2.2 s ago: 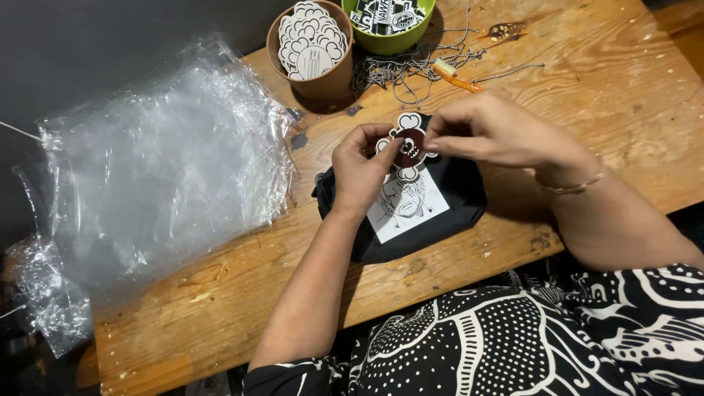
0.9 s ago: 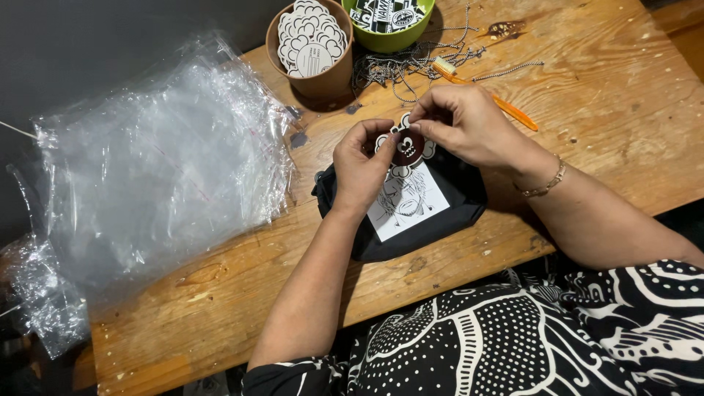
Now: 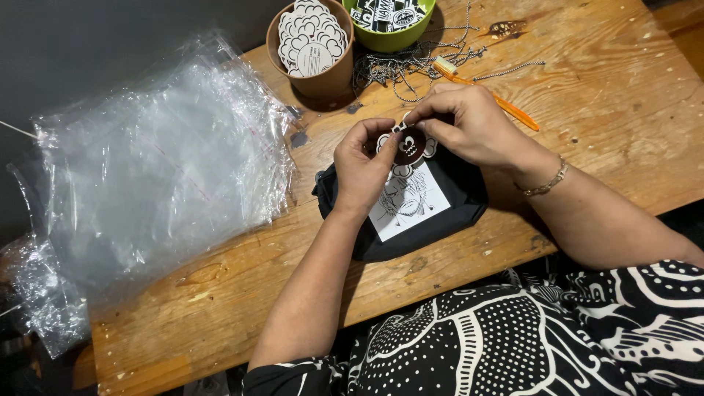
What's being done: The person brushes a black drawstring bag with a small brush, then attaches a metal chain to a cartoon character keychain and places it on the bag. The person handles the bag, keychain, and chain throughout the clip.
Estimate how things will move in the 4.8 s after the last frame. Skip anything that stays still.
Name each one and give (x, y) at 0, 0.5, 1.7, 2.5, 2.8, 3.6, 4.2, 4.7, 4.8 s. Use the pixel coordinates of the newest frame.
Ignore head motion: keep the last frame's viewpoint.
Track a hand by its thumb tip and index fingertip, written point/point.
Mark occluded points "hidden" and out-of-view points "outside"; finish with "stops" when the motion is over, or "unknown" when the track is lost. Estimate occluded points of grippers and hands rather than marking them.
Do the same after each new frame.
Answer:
cartoon skull keychain tag: (408, 146) (405, 148) (409, 152) (413, 158) (411, 157) (411, 161) (405, 156) (414, 151) (413, 150)
left hand: (398, 133)/(390, 119) (402, 137)/(392, 118) (403, 141)/(392, 112) (401, 140)/(403, 133) (398, 134)/(401, 131) (401, 138)/(402, 136) (396, 129)/(397, 128) (418, 145)/(406, 122) (415, 143)/(405, 122)
right hand: (417, 126)/(410, 123) (410, 131)/(404, 126) (408, 131)/(405, 125) (408, 139)/(406, 132) (404, 141)/(404, 134) (403, 149)/(406, 134) (403, 134)/(400, 129) (416, 125)/(409, 121) (412, 127)/(406, 122)

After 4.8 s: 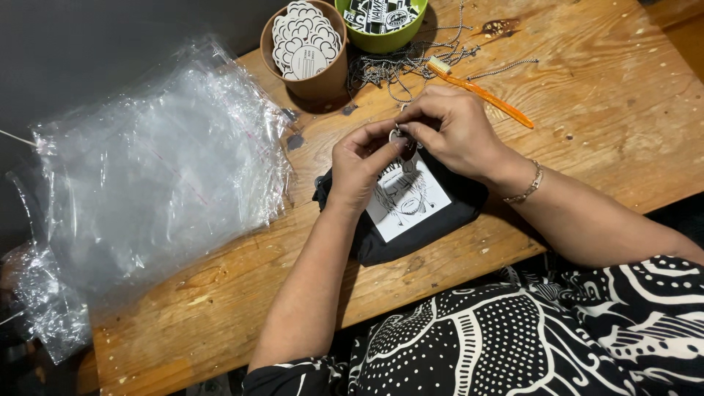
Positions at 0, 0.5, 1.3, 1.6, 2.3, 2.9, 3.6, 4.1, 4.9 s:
left hand: (409, 142)/(399, 122) (388, 131)/(382, 119) (410, 138)/(408, 136) (407, 134)/(409, 137) (398, 131)/(401, 134) (393, 133)/(377, 114) (392, 131)/(390, 119) (384, 131)/(383, 117) (390, 132)/(390, 119)
right hand: (406, 127)/(400, 122) (409, 123)/(404, 110) (407, 129)/(400, 119) (403, 131)/(396, 114) (412, 135)/(402, 131) (414, 117)/(418, 121) (396, 133)/(407, 132) stops

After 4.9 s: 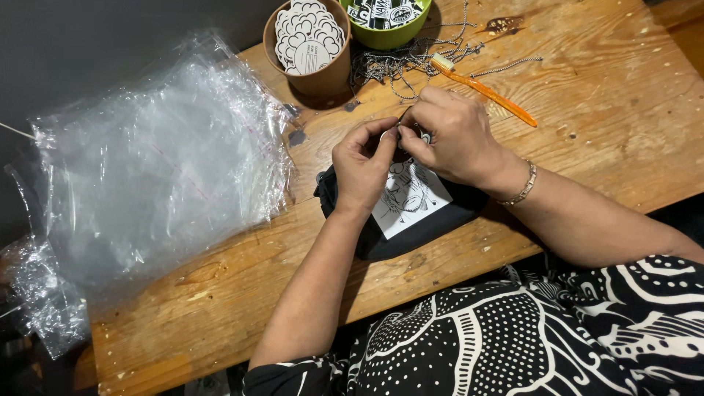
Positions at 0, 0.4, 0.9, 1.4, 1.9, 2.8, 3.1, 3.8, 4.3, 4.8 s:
cartoon skull keychain tag: (401, 146) (402, 149) (405, 149) (415, 153) (418, 155) (417, 157) (415, 157) (403, 165) (420, 178) (419, 175)
metal ball chain: hidden hidden hidden (403, 122) (403, 123) (401, 124) (401, 124) (386, 129) (393, 141) (400, 168)
left hand: (395, 129)/(394, 115) (395, 130)/(395, 115) (395, 133)/(399, 118) (392, 136)/(396, 117) (401, 136)/(398, 120) (400, 137)/(394, 121) (398, 137)/(393, 124) (369, 128)/(364, 116) (372, 132)/(374, 121) (380, 130)/(385, 115)
right hand: (403, 128)/(412, 129) (405, 129)/(411, 131) (408, 127)/(410, 124) (403, 133)/(405, 122) (407, 138)/(407, 124) (401, 147)/(402, 133) (401, 144)/(402, 131) (400, 144)/(399, 140) (402, 148)/(400, 145) (399, 147)/(398, 146)

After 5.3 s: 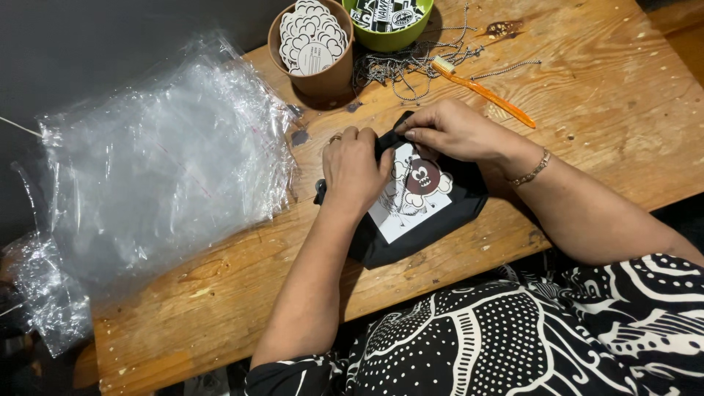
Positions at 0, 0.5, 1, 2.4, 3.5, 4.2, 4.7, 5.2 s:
metal ball chain: (405, 176) (398, 171) (398, 166) (395, 154) (391, 146) (376, 121) stops
left hand: (389, 151)/(372, 144) (367, 160)/(352, 159) (379, 137)/(383, 122) (392, 125)/(387, 128) (373, 124)/(378, 121) (376, 122)/(372, 117) stops
right hand: (406, 133)/(398, 138) (410, 145)/(400, 143) (405, 141)/(400, 141) (401, 141)/(395, 140) (395, 136)/(396, 134) (380, 120)/(379, 121) (385, 125)/(386, 124) (382, 119)/(385, 119)

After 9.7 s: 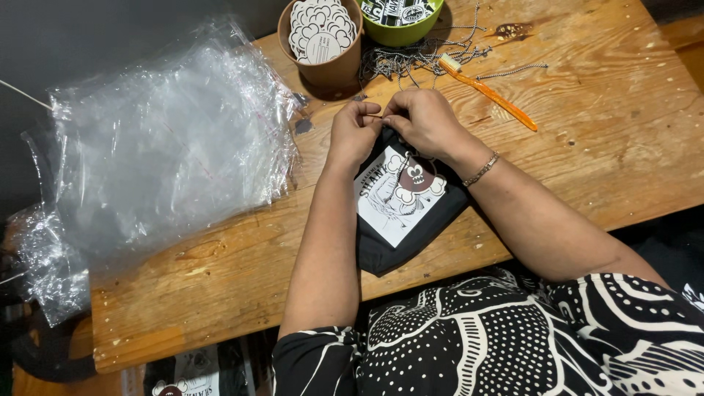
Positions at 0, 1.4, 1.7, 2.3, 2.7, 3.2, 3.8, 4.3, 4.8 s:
cartoon skull keychain tag: (416, 175) (413, 171) (395, 173) (395, 173) (398, 162) (400, 155) (396, 159) (394, 157) (386, 150)
metal ball chain: (382, 119) (400, 159) (393, 141) (386, 126) (392, 134) (397, 120) (389, 117) (393, 110) (395, 111)
left hand: (381, 123)/(378, 108) (367, 114)/(372, 102) (367, 114)/(372, 105) (367, 116)/(371, 106) (368, 110)/(375, 99) (387, 103)/(378, 91) (382, 96)/(372, 86) (390, 99)/(387, 90) (394, 111)/(396, 116)
right hand: (387, 119)/(387, 116) (387, 119)/(384, 115) (404, 112)/(414, 114) (393, 187)/(392, 178) (401, 122)/(403, 125) (395, 90)/(397, 94) (382, 117)/(388, 118) (388, 103)/(390, 106) (395, 100)/(400, 99)

